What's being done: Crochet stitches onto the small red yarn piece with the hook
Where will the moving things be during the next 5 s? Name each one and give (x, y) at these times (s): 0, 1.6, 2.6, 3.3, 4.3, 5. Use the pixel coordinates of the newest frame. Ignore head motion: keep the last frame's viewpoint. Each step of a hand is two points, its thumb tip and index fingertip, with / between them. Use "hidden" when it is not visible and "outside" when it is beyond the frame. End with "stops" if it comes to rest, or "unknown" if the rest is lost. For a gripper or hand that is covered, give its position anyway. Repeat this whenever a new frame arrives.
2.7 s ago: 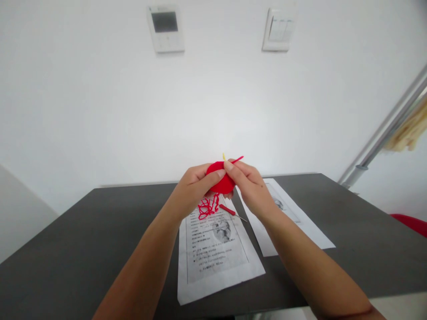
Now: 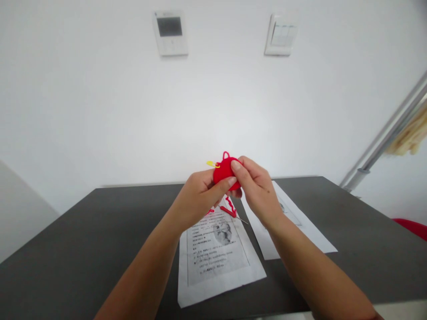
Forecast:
small red crocheted piece: (227, 173) (221, 168) (207, 167) (209, 163) (205, 162) (205, 159)
red-handled crochet hook: (228, 212) (228, 212) hidden (239, 167) (252, 156) (228, 150)
yellow stitch marker: (211, 164) (207, 158) (204, 151) (205, 149) (200, 148) (198, 143)
left hand: (236, 178)/(226, 199) (223, 165)/(216, 176) (204, 159)/(204, 166) (209, 154)/(206, 160) (204, 153)/(200, 158) (203, 151)/(200, 154)
right hand: (230, 160)/(232, 182) (225, 164)/(223, 169) unknown

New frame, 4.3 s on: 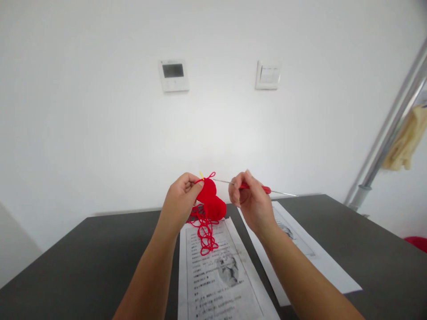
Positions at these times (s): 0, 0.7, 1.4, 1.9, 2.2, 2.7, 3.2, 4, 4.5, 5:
small red crocheted piece: (207, 190) (206, 187) (207, 188) (207, 190) (208, 189) (217, 193) (230, 189) (223, 210) (216, 198) (211, 200)
red-handled crochet hook: (255, 188) (230, 180) (239, 193) (256, 188) (257, 190) (245, 196) (248, 186) (246, 190) (249, 199) (244, 216)
yellow stitch marker: (202, 176) (200, 172) (200, 173) (201, 173) (200, 173) (208, 179) (219, 174) (205, 198) (211, 180) (205, 181)
left hand: (206, 181)/(201, 187) (204, 179)/(201, 182) (206, 180)/(200, 181) (205, 181)/(201, 182) (206, 181)/(201, 182) (215, 186)/(208, 186) (219, 185)/(218, 184) (193, 176)/(191, 177) (201, 174)/(208, 178) (210, 183)/(206, 181)
right hand: (242, 171)/(238, 190) (227, 176)/(218, 192) (235, 178)/(227, 172) (253, 172)/(243, 192) (248, 175)/(237, 190) (226, 186)/(222, 184) (230, 180)/(231, 177) (227, 190)/(224, 194) (224, 190)/(222, 191) (224, 198)/(215, 195)

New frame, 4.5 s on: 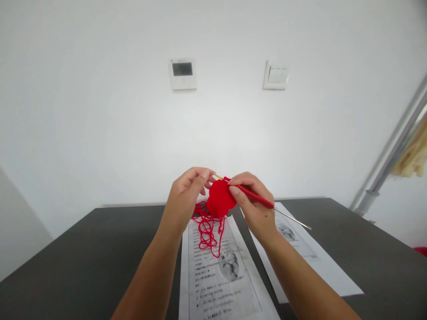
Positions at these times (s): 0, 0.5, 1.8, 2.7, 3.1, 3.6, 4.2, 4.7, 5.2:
small red crocheted piece: (222, 195) (218, 196) (219, 195) (219, 192) (217, 192) (221, 197) (224, 193) (210, 188) (212, 190)
red-handled crochet hook: (255, 196) (250, 212) (242, 212) (249, 211) (261, 211) (257, 214) (258, 209) (280, 191) (277, 185)
yellow stitch marker: (218, 177) (212, 178) (220, 180) (226, 181) (218, 176) (219, 176) (223, 177) (213, 173) (213, 177)
left hand: (209, 171)/(214, 175) (217, 180)/(213, 177) (223, 185)/(221, 180) (232, 189)/(224, 183) (225, 181)/(217, 180) (225, 182)/(221, 181) (230, 182)/(237, 178) (215, 178)/(219, 175) (218, 183)/(213, 184)
right hand: (230, 187)/(228, 188) (230, 195)/(222, 191) (228, 193)/(224, 192) (230, 190)/(227, 192) (231, 190)/(226, 193) (232, 190)/(228, 192) (241, 184)/(235, 187) (260, 167)/(245, 184) (275, 156)/(251, 191)

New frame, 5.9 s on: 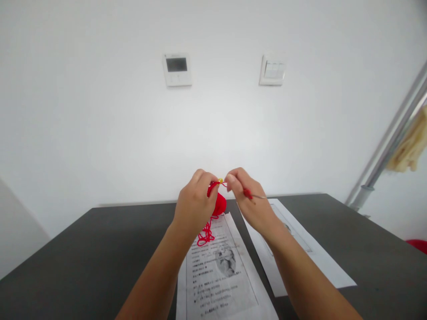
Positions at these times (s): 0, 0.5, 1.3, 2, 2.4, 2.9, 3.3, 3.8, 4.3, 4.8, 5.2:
small red crocheted piece: (213, 188) (216, 191) (215, 189) (219, 193) (218, 190) (216, 190) (218, 189) (219, 191) (219, 194) (220, 194) (217, 190)
red-handled crochet hook: (246, 191) (254, 183) (241, 186) (229, 190) (238, 185) (241, 183) (240, 184) (242, 184) (245, 184) (240, 185) (239, 187)
yellow stitch marker: (221, 181) (229, 182) (227, 178) hidden hidden (224, 180) (228, 180) (229, 183) (231, 185) (229, 185) (229, 181)
left hand: (213, 183)/(217, 187) (224, 186)/(228, 189) (217, 183)/(224, 185) (219, 186)/(226, 192) (218, 185)/(223, 191) (219, 185)/(224, 190) (221, 185)/(226, 187) (225, 187)/(226, 191) (227, 190)/(228, 193) (224, 190)/(229, 198) (218, 188)/(225, 191)
right hand: (230, 176)/(228, 186) (229, 173)/(239, 193) (231, 180)/(234, 189) (227, 183)/(228, 189) (227, 181)/(230, 189) (227, 179)/(225, 178) (231, 181)/(228, 182) (231, 183)/(230, 187) (231, 183)/(230, 189) (232, 184)/(230, 188) (229, 186)/(227, 184)

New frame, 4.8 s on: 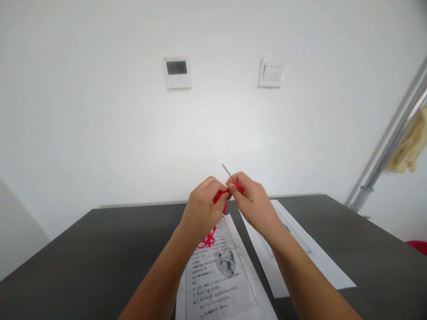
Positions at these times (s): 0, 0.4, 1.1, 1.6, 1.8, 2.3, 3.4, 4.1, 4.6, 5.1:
small red crocheted piece: (219, 195) (215, 191) (220, 194) (204, 183) (200, 182) (197, 181) (211, 187) (211, 186) (211, 187) (216, 187)
red-handled crochet hook: (238, 187) (237, 188) (238, 188) (236, 190) (228, 196) (231, 213) (260, 180) (254, 194) (253, 194) (252, 199)
yellow stitch marker: (228, 186) (227, 183) (229, 184) (231, 183) (231, 195) (228, 233) stops
left hand: (222, 191)/(227, 199) (217, 189)/(224, 192) (220, 190)/(228, 195) (203, 180)/(208, 184) (198, 176)/(197, 175) (196, 173)/(193, 174) (209, 176)/(206, 179) (209, 175)/(208, 176) (210, 177)/(209, 177) (218, 179)/(200, 161)
right hand: (230, 185)/(228, 190) (227, 187)/(226, 186) (231, 191)/(227, 187) (232, 191)/(227, 184) (227, 198)/(222, 199) (216, 210)/(215, 206) (243, 169)/(240, 170) (234, 187)/(228, 187) (231, 185)/(227, 187) (229, 185)/(223, 182)

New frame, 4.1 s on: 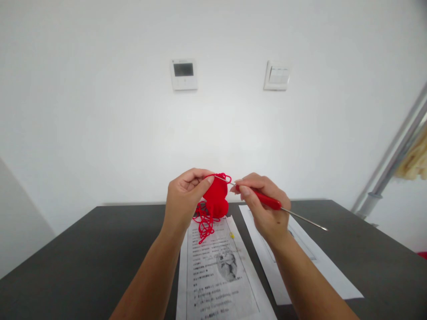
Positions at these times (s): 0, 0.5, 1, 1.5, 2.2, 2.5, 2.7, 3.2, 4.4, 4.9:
small red crocheted piece: (216, 188) (216, 188) (222, 189) (245, 186) (232, 212) (232, 199) (220, 200) (219, 199) (209, 189) (200, 189)
red-handled crochet hook: (260, 196) (259, 197) (258, 202) (267, 183) (272, 201) (274, 209) (267, 213) (261, 216) (260, 209) (265, 216)
left hand: (214, 176)/(213, 177) (215, 178)/(215, 178) (224, 181)/(207, 162) (232, 185)/(227, 187) (220, 181)/(216, 186) (216, 182)/(212, 183) (216, 183)/(215, 179) (227, 189)/(219, 179) (208, 183)/(213, 187) (201, 179)/(204, 182)
right hand: (240, 189)/(235, 189) (237, 187)/(233, 189) (235, 187)/(229, 184) (260, 165)/(240, 172) (256, 190)/(238, 191) (251, 193)/(237, 198) (240, 199)/(232, 202) (234, 200)/(229, 202) (234, 193)/(224, 201) (239, 203)/(224, 204)

